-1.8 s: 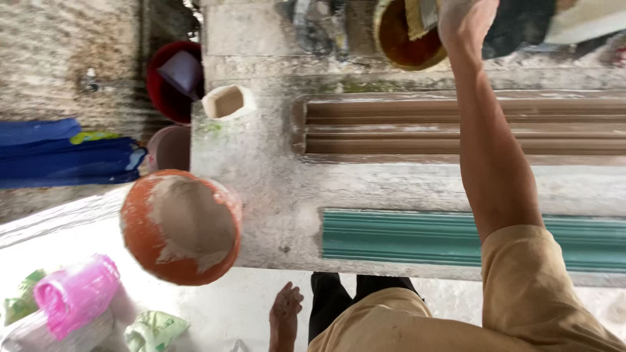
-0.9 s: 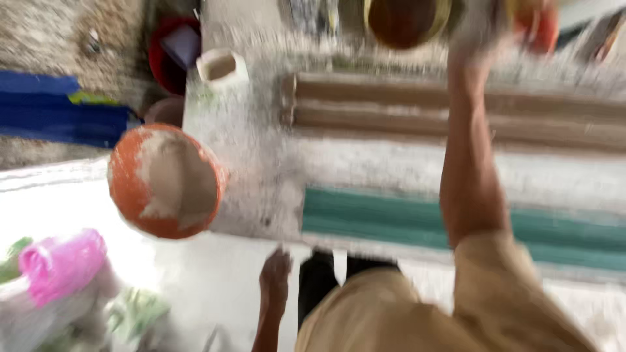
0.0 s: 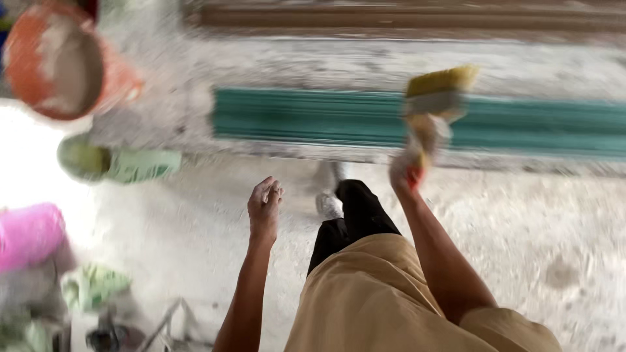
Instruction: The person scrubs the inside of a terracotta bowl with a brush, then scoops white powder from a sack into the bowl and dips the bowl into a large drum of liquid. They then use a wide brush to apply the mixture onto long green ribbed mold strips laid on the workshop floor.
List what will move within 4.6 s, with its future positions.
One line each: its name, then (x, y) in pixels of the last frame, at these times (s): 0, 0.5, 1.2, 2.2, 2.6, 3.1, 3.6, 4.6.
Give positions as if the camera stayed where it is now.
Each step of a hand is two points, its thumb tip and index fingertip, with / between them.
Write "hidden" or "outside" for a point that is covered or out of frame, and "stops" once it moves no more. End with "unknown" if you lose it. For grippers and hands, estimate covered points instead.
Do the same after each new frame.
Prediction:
wide paintbrush with red-tipped handle: (428, 117) (570, 154) outside outside outside outside (456, 118) (343, 104)
left hand: (275, 187)/(274, 179) (408, 143)/(398, 134) (577, 104)/(559, 97) outside (622, 154)/(592, 148) (488, 199)/(470, 188) (395, 231)/(383, 223) (274, 225)/(274, 219)
right hand: (417, 129)/(418, 121) (603, 158)/(594, 148) outside outside outside outside (447, 123)/(449, 117) (344, 117)/(338, 111)

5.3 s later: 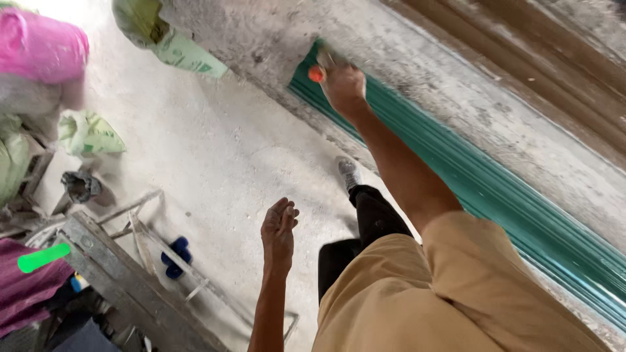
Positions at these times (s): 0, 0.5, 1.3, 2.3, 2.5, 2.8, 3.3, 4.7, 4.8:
wide paintbrush with red-tipped handle: (324, 62) (510, 189) outside outside outside outside outside (423, 140) (393, 122)
left hand: (290, 208)/(287, 199) (385, 249)/(376, 230) (603, 308)/(591, 288) outside outside outside outside/(623, 331) (346, 224)/(341, 213) (328, 214)/(324, 205)
right hand: (323, 73)/(321, 53) (506, 205)/(508, 188) outside outside outside outside outside (413, 134)/(418, 129) (382, 110)/(386, 105)

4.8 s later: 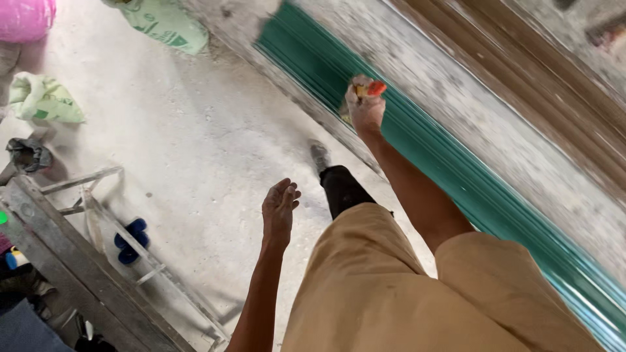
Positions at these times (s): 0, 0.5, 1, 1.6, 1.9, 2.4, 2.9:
wide paintbrush with red-tipped handle: (359, 95) (327, 71) (367, 91) (357, 79) (457, 158) (587, 285) outside
left hand: (289, 184)/(288, 177) (259, 168)/(260, 164) (254, 151)/(256, 148) (268, 167)/(267, 159) (326, 192)/(323, 181) (412, 248)/(406, 232) (540, 298)/(533, 282)
right hand: (349, 82)/(353, 78) (320, 70)/(331, 59) (359, 80)/(362, 82) (351, 90)/(357, 77) (450, 167)/(456, 156) (580, 291)/(588, 283) outside

